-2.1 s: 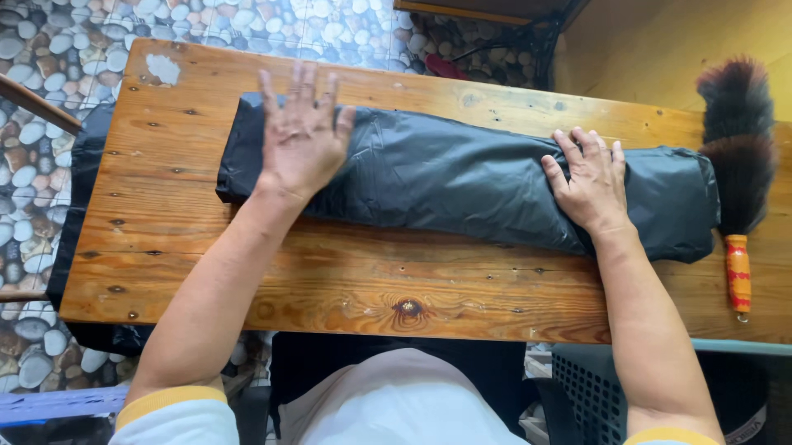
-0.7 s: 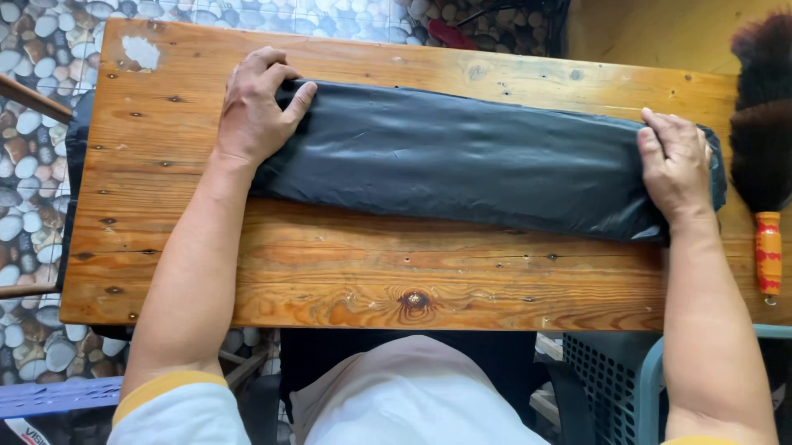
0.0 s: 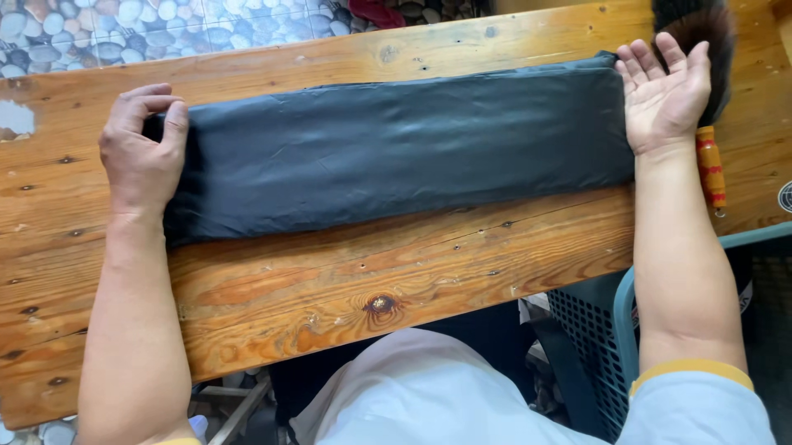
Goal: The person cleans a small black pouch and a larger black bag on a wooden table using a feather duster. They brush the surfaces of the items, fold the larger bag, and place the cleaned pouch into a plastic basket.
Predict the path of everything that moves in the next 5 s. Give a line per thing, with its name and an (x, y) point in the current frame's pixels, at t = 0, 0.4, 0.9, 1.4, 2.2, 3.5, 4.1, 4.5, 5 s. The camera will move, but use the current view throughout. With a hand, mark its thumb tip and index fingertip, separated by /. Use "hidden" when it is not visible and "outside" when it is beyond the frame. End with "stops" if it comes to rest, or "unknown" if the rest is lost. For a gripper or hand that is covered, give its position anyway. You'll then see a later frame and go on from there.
folded black bag: (396, 151) (402, 147) (403, 146) (416, 142) (419, 135) (415, 139) (409, 141) (429, 136) (401, 142)
feather duster with orange handle: (714, 84) (714, 84) (714, 84) (714, 84) (342, 224) (687, 68) stops
left hand: (182, 104)/(179, 105) (194, 118)/(179, 116) (193, 121)/(179, 120) (190, 117)/(179, 122) (181, 112)/(176, 119) (182, 117)/(173, 121) (187, 113)/(179, 119) (185, 113)/(180, 119) (161, 107)/(159, 111)
right hand: (703, 44)/(661, 36) (587, 60)/(589, 55) (597, 53)/(588, 50) (689, 119)/(746, 96) (458, 288)/(439, 242) (565, 91)/(566, 57) (580, 69)/(573, 50) (287, 162)/(277, 113) (229, 177)/(219, 130)

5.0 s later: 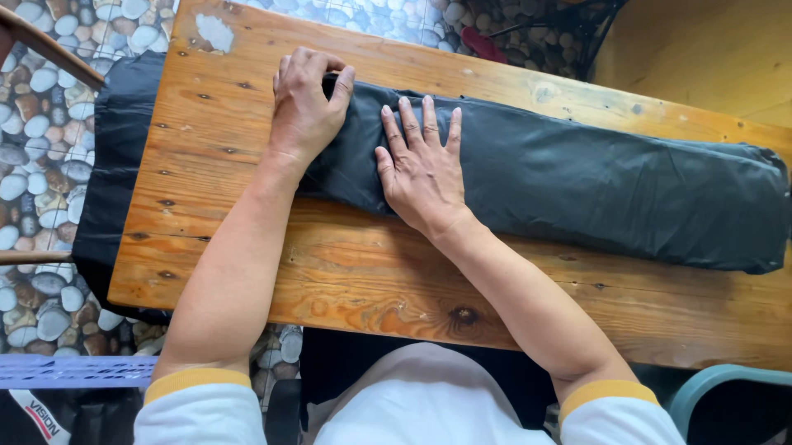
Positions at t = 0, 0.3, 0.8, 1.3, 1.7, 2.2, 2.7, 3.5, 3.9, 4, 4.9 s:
folded black bag: (544, 179) (550, 180) (552, 187) (563, 190) (585, 197) (599, 203) (602, 196) (614, 195) (606, 191) (611, 192) (619, 196)
left hand: (351, 72)/(343, 75) (320, 76)/(272, 74) (329, 159)/(300, 156) (373, 173)/(324, 143) (382, 197)/(364, 137) (394, 208)/(416, 153) (418, 220)/(443, 172) (445, 153)/(451, 106) (442, 157)/(454, 109) (437, 161)/(452, 110) (412, 124)/(399, 75)
right hand: (377, 153)/(385, 109) (378, 154)/(385, 110) (377, 160)/(384, 112) (378, 163)/(385, 113) (421, 121)/(408, 104) (437, 128)/(472, 79) (446, 126)/(474, 85) (447, 150)/(477, 98) (414, 163)/(442, 113) (413, 161)/(446, 112) (413, 159)/(438, 108)

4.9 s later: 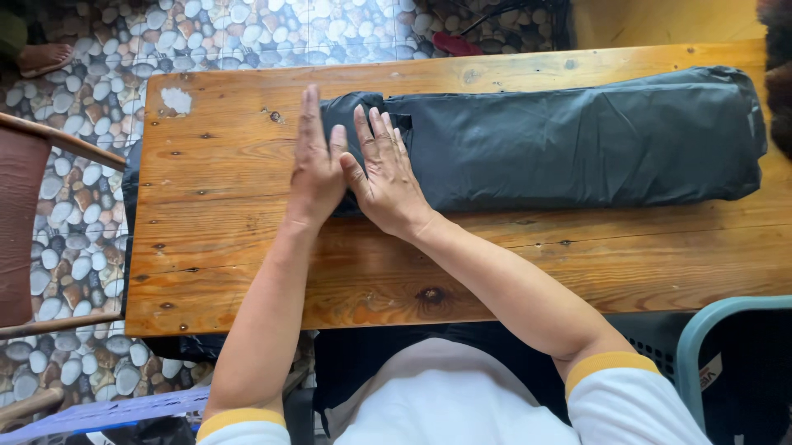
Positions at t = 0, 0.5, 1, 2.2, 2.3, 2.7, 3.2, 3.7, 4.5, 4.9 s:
folded black bag: (544, 148) (547, 149) (555, 151) (579, 149) (579, 148) (578, 148) (574, 151) (572, 146) stops
left hand: (340, 132)/(317, 93) (350, 172)/(326, 155) (375, 181)/(343, 156) (410, 211)/(413, 157) (410, 211)/(419, 160) (406, 207)/(426, 165) (411, 189)/(418, 135) (470, 157)/(459, 108) (480, 170)/(454, 112) (482, 169)/(458, 107)
right hand: (340, 161)/(355, 112) (352, 154)/(364, 111) (399, 124)/(384, 98) (455, 126)/(472, 87) (458, 128)/(469, 85) (463, 143)/(458, 111) (449, 147)/(447, 117) (473, 139)/(465, 109) (456, 147)/(457, 119) (457, 146)/(458, 119)

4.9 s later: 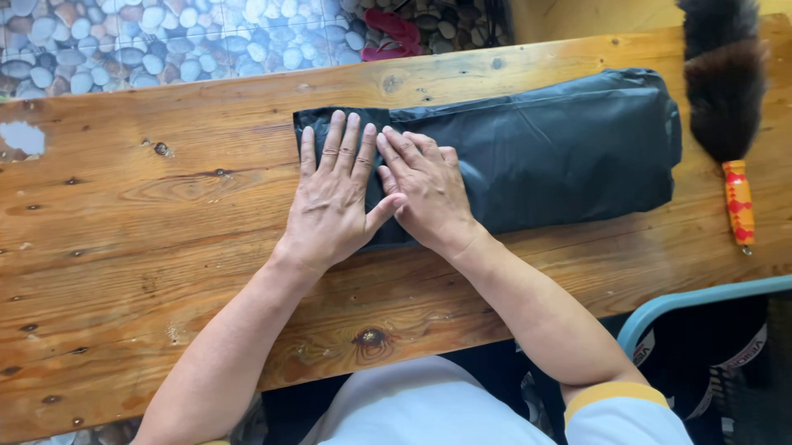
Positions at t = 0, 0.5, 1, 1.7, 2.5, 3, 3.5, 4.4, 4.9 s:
folded black bag: (495, 163) (500, 165) (481, 158) stops
feather duster with orange handle: (725, 109) (725, 109) (725, 109) (725, 109) (725, 109) (727, 104) (642, 139) (751, 119) (751, 119)
left hand: (406, 200)/(373, 128) (441, 175)/(420, 139) (449, 184)/(425, 132) (463, 181)/(437, 116) stops
right hand: (380, 170)/(377, 138) (423, 134)/(414, 106) (531, 123)/(545, 79) (548, 114)/(556, 111) (547, 113)/(542, 100) (715, 162)/(763, 144) (635, 280)/(663, 235) (656, 164)/(692, 117) (551, 149)/(563, 105)

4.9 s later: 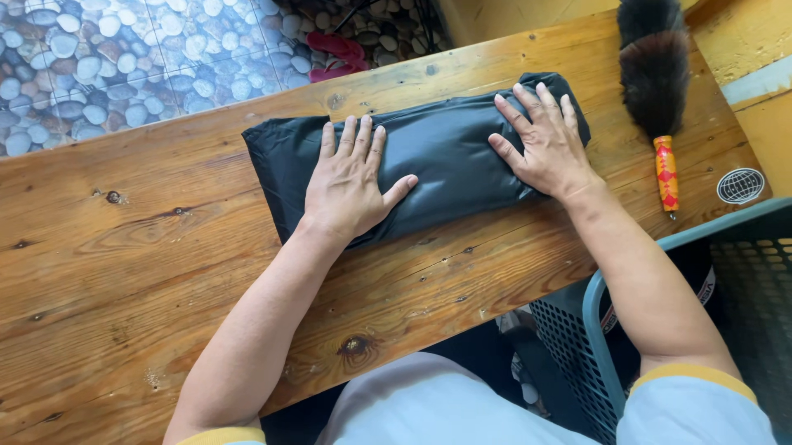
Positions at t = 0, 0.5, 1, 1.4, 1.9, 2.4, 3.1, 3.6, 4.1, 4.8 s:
folded black bag: (427, 161) (425, 162) (424, 162) (424, 160) (427, 160) (436, 153) (373, 156) (367, 165) (356, 169) (348, 173)
left hand: (417, 180)/(382, 127) (417, 182)/(379, 131) (416, 174)/(381, 129) (410, 166)/(381, 128) (411, 169)/(380, 128) (410, 169)/(380, 127) (402, 182)/(377, 122) (383, 206)/(345, 167) (342, 225)/(311, 161) (341, 216)/(307, 166)
right hand: (492, 142)/(496, 100) (515, 131)/(530, 82) (521, 209)/(512, 212) (481, 182)/(498, 199) (456, 180)/(471, 186) (455, 180)/(478, 169) (412, 205)/(417, 130) (421, 188)/(400, 137) (426, 197)/(390, 148) (357, 168)/(362, 137)

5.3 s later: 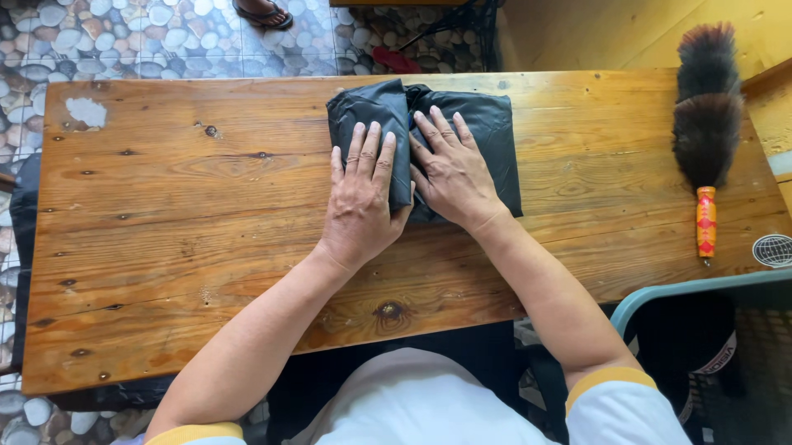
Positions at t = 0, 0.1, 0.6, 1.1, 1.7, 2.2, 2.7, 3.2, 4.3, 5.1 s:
folded black bag: (418, 151) (417, 151) (422, 153) (422, 151) (424, 152) (423, 158) (421, 158) (424, 162) (431, 150) (373, 140)
left hand: (410, 191)/(393, 134) (412, 194)/(396, 136) (426, 203)/(406, 144) (450, 221)/(406, 155) (411, 187)/(407, 154) (411, 189)/(405, 154) (410, 189)/(405, 152) (412, 189)/(406, 152) (409, 189)/(403, 154) (355, 109)/(348, 101)
right hand: (401, 165)/(402, 131) (402, 168)/(400, 137) (407, 169)/(407, 128) (415, 153)/(418, 112) (426, 141)/(433, 111) (412, 108)/(412, 80) (398, 100)/(413, 103) (403, 91)/(409, 89) (500, 180)/(515, 150) (390, 212)/(367, 160)

